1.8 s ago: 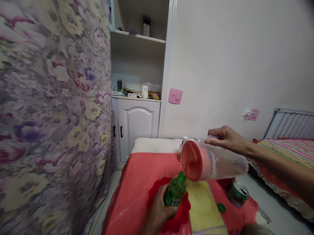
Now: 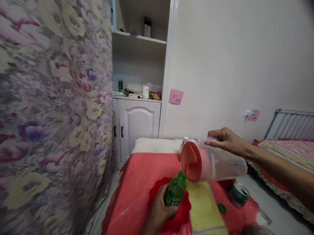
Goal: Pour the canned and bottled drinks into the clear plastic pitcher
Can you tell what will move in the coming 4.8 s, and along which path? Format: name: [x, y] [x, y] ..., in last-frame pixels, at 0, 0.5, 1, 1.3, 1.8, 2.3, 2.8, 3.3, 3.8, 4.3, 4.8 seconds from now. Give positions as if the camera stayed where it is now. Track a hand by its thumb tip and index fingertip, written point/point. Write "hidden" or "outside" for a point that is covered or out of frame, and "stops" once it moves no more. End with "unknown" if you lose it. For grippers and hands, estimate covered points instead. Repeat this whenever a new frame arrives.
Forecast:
clear plastic pitcher: [217, 163] [215, 167] [212, 175] [209, 174] [209, 177] [209, 185] stops
green plastic bottle: [175, 191] [175, 191] [173, 190] [169, 188] [168, 186] [169, 187] [159, 182] [157, 184] [158, 187] [162, 192] [166, 196]
green bottle cap: [222, 208] [222, 208] [222, 208] [222, 208] [222, 208] [222, 208] [222, 206] [230, 217] outside [184, 200] [181, 185]
orange pitcher lid: [192, 162] [193, 162] [203, 157] [205, 158] [209, 164] [211, 166] stops
left hand: [176, 210]/[175, 185] [176, 210]/[174, 185] [176, 205]/[172, 181] [172, 201]/[166, 181] [173, 196]/[165, 180] [174, 197]/[165, 180] [165, 191]/[158, 178] [163, 193]/[155, 179] [164, 197]/[157, 181] [167, 205]/[161, 185] [171, 210]/[166, 185]
right hand: [205, 143]/[215, 147] [209, 144]/[218, 150] [224, 153]/[229, 165] [226, 162]/[228, 173] [228, 172]/[225, 179] [229, 195]/[224, 192] [223, 209]/[219, 203] [227, 218]/[224, 215] outside [181, 207]/[180, 198] [180, 190]/[176, 177]

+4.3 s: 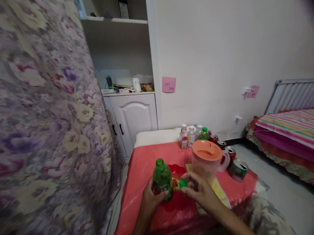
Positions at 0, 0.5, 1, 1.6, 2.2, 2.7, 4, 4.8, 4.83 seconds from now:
green plastic bottle: [163, 180] [167, 182] [168, 183] [170, 183] [170, 184] [170, 183] [170, 183] [168, 180] [168, 179]
green bottle cap: [183, 184] [178, 171] [177, 161] [172, 161] [171, 162] [170, 160] [171, 161] [170, 159] [169, 158]
left hand: [168, 190]/[162, 173] [172, 194]/[166, 173] [173, 195]/[168, 173] [175, 196]/[169, 174] [174, 196]/[169, 174] [174, 196]/[170, 174] [175, 195]/[170, 173] [172, 191]/[166, 173] [172, 191]/[166, 173]
right hand: [181, 190]/[180, 182] [178, 176]/[173, 165] [177, 166]/[175, 158] [172, 168]/[166, 159] [174, 167]/[163, 163] [166, 165]/[169, 156] [171, 167]/[168, 159] [169, 166]/[164, 157] [169, 166]/[164, 157]

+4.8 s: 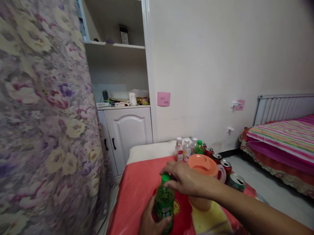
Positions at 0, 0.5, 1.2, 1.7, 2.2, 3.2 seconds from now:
green plastic bottle: [165, 202] [165, 200] [174, 153] [189, 154] [190, 157] [189, 157]
green bottle cap: [166, 178] [165, 177] [178, 135] [190, 140] [191, 144] [190, 144]
left hand: [170, 217]/[163, 195] [167, 214]/[161, 194] [158, 199]/[152, 188] [159, 198]/[156, 191] stops
right hand: [166, 187]/[161, 177] [165, 191]/[160, 175] [177, 138]/[173, 135] [190, 143]/[187, 141] [191, 147]/[189, 146] [190, 147]/[187, 144]

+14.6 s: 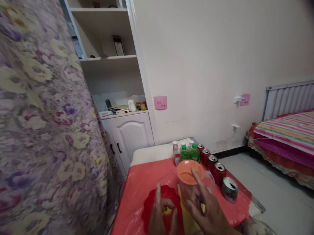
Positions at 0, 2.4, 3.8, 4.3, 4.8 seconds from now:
right hand: [191, 199]/[193, 171] [199, 175]/[195, 175] [191, 172]/[189, 174] [188, 175]/[187, 172] [186, 169]/[189, 168]

